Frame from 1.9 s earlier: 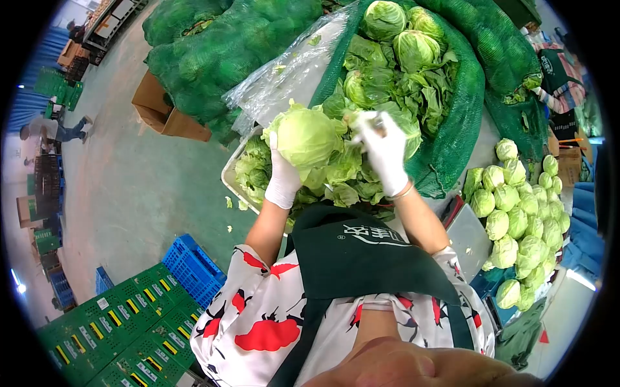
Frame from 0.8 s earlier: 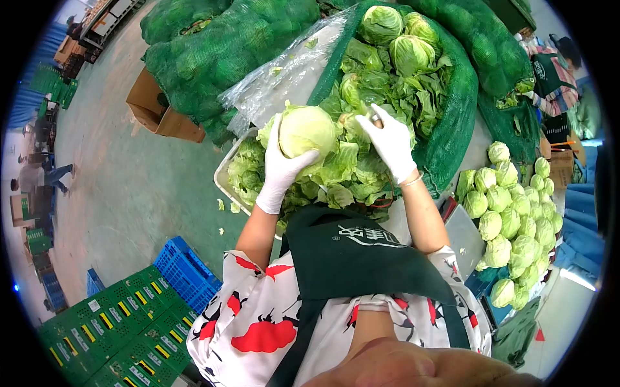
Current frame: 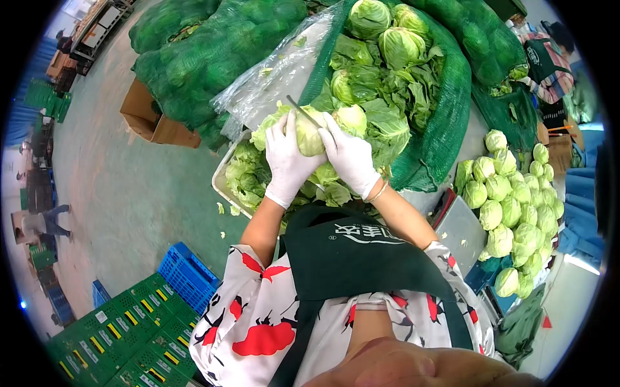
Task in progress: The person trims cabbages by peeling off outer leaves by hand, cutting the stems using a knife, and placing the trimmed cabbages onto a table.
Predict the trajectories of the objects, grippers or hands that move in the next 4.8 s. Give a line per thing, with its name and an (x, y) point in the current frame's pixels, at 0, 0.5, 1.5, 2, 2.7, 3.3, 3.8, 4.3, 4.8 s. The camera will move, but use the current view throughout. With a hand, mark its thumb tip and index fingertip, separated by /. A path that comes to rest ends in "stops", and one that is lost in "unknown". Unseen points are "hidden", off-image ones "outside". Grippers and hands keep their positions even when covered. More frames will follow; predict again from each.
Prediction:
curved knife with wooden handle: (310, 118) (311, 121) (315, 129) (348, 131) (382, 134) (420, 168) (416, 152) (366, 135) (405, 142)
pale green cabbage: (306, 132) (304, 129) (309, 134) (309, 149) (355, 116) (397, 130) (371, 137) (350, 135) (341, 135)
left hand: (323, 148)/(293, 112) (303, 135)/(290, 119) (285, 121)/(306, 113) (268, 129)/(306, 117) (316, 142)/(317, 125) (392, 157)/(382, 95) (363, 128)/(378, 123) (346, 140)/(348, 121) (332, 137)/(343, 125)
right hand: (322, 134)/(328, 114) (381, 113)/(373, 116) (331, 142)/(333, 104) (383, 96)/(380, 93) (386, 104)/(370, 99) (438, 131)/(408, 121) (412, 147)/(410, 138) (375, 152)/(382, 125) (391, 147)/(409, 120)

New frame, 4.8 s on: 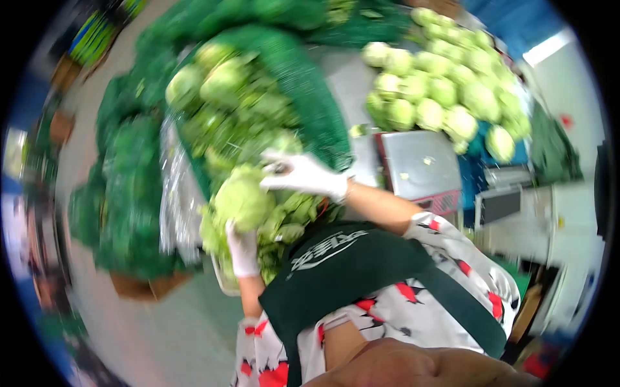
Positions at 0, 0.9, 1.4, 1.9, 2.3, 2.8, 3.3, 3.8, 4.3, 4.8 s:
curved knife with wooden handle: (276, 168) hidden hidden hidden (313, 179) (288, 203) (242, 259) (236, 188) (259, 181) (270, 200)
pale green cabbage: (244, 199) (392, 80) (428, 66) (426, 66) (391, 64) stops
large green cabbage: (273, 151) (273, 151) (273, 151) (273, 151) (273, 151) (273, 151) (273, 151) (237, 203) (244, 202) (260, 220)
white plastic tub of leaves: (254, 250) (254, 250) (254, 250) (254, 250) (254, 250) (254, 250) (249, 270) (246, 265) stops
left hand: (229, 219)/(234, 197) (250, 186)/(230, 169) (250, 192)/(228, 178) (279, 191)/(236, 179) (253, 180)/(214, 171) (236, 224)/(220, 204) (224, 276)/(209, 270) (247, 227)/(217, 221) (236, 237)/(229, 224) (268, 233)/(231, 220)
right hand: (266, 186)/(264, 146) (402, 82)/(404, 66) (419, 58)/(433, 65) (425, 57)/(434, 63) (305, 186)/(302, 171) (285, 217)/(286, 204) (250, 275)/(235, 258) (242, 198)/(241, 188) (257, 198)/(246, 188) (273, 215)/(273, 214)

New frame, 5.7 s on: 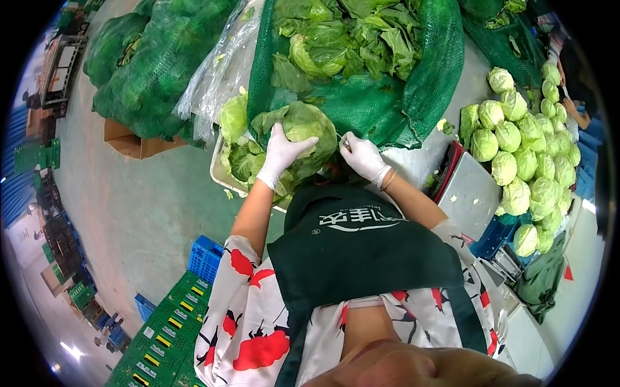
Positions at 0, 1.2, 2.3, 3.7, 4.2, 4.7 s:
curved knife with wooden handle: (342, 141) (328, 118) (320, 136) (311, 115) (339, 109) (291, 124)
large green cabbage: (305, 134) (287, 156) (293, 136) (296, 138) (303, 135) (297, 130)
left hand: (314, 142)/(284, 125) (270, 156)/(266, 149) (289, 148)/(259, 144) (294, 159)/(254, 140) (309, 148)/(266, 126) (311, 146)/(269, 124)
right hand: (342, 146)/(346, 143) (328, 138)/(329, 125) (326, 145)/(322, 138) (306, 124)/(312, 118) (328, 111)/(338, 103) (300, 130)/(301, 110)

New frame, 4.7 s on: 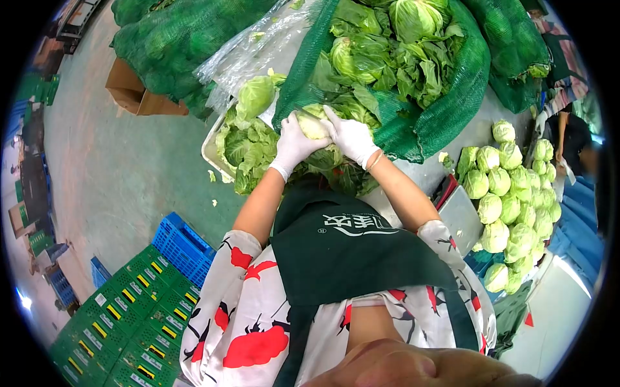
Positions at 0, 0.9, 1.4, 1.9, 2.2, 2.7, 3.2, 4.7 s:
curved knife with wooden handle: (316, 117) (364, 108) (357, 108) (350, 108) (335, 122) (353, 122) (334, 117) (341, 102)
large green cabbage: (312, 126) (320, 128) (327, 124) (316, 131) (293, 147) (322, 134) (313, 129) (244, 160)
left hand: (328, 143)/(291, 111) (330, 153)/(293, 113) (333, 150)/(302, 111) (322, 157)/(293, 116) (307, 165)/(277, 143) (314, 155)/(309, 111) (328, 150)/(290, 123) (218, 158)/(241, 140)
right hand: (323, 124)/(328, 107) (360, 113)/(366, 107) (342, 113)/(343, 103) (337, 117)/(348, 112) (321, 137)/(331, 125) (342, 125)/(354, 112) (328, 128)/(340, 110) (344, 113)/(370, 91)

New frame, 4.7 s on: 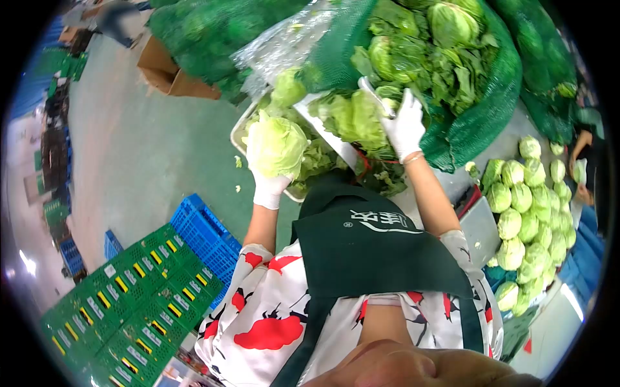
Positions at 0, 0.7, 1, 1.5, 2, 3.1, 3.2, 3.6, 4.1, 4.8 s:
curved knife with wooden handle: (378, 100) (335, 113) (353, 111) (426, 81) (381, 104) (502, 217) (533, 228) (543, 223) (526, 200) (452, 103)
large green cabbage: (277, 146) (291, 132) (307, 130) (293, 130) (341, 118) (494, 173) (520, 195) (529, 222) (543, 197) (543, 197)
green cabbage with brownish stem: (392, 59) (392, 59) (392, 59) (392, 59) (392, 59) (392, 59) (392, 59) (392, 59) (392, 59) (405, 97)
left hand: (251, 141)/(276, 126) (260, 129)/(285, 110) (270, 129)/(301, 110) (258, 127)/(288, 111) (319, 103)/(339, 97) (438, 119)/(439, 107) (435, 120)/(436, 109) (449, 120)/(447, 110) (402, 89)/(401, 75) (400, 116)/(397, 85)
right hand: (379, 111)/(407, 92) (322, 117)/(316, 126) (337, 115)/(335, 121) (397, 97)/(399, 83) (362, 114)/(372, 101) (515, 204)/(507, 193) (531, 215)/(530, 210) (534, 216)/(545, 238) (524, 192)/(531, 191) (446, 101)/(445, 97)

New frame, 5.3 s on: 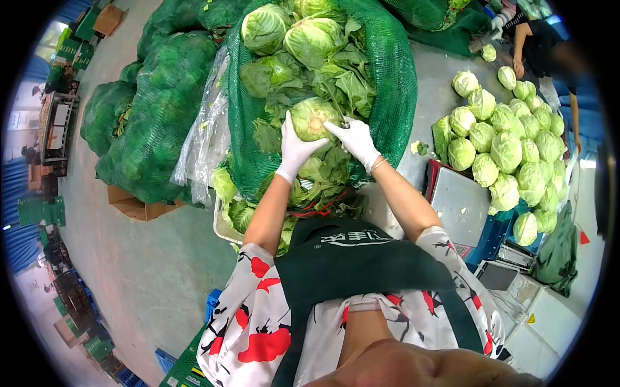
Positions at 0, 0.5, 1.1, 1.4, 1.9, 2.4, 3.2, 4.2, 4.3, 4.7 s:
curved knife with wooden handle: (341, 117) (330, 145) (324, 158) (325, 148) (339, 156) (323, 168) hidden (326, 142) (325, 156) (320, 151)
green cabbage with brownish stem: (315, 120) (298, 159) (301, 149) (302, 152) (289, 162) (297, 166) (299, 167) (292, 175) (287, 179) (305, 165)
left hand: (326, 142)/(285, 112) (308, 178)/(275, 144) (312, 159)/(277, 135) (314, 158)/(280, 136) (291, 165)/(264, 153) (290, 169)/(282, 166) (294, 168)/(282, 165) (284, 180)/(266, 177) (287, 179)/(268, 179) (317, 180)/(279, 157)
right hand: (326, 125)/(334, 125) (324, 161)/(327, 158) (323, 167)/(328, 162) (328, 159)/(330, 155) (332, 161)/(336, 165) (308, 182)/(320, 162) (320, 153)/(321, 142) (319, 152)/(329, 153) (317, 161)/(326, 161) (320, 158)/(326, 142)

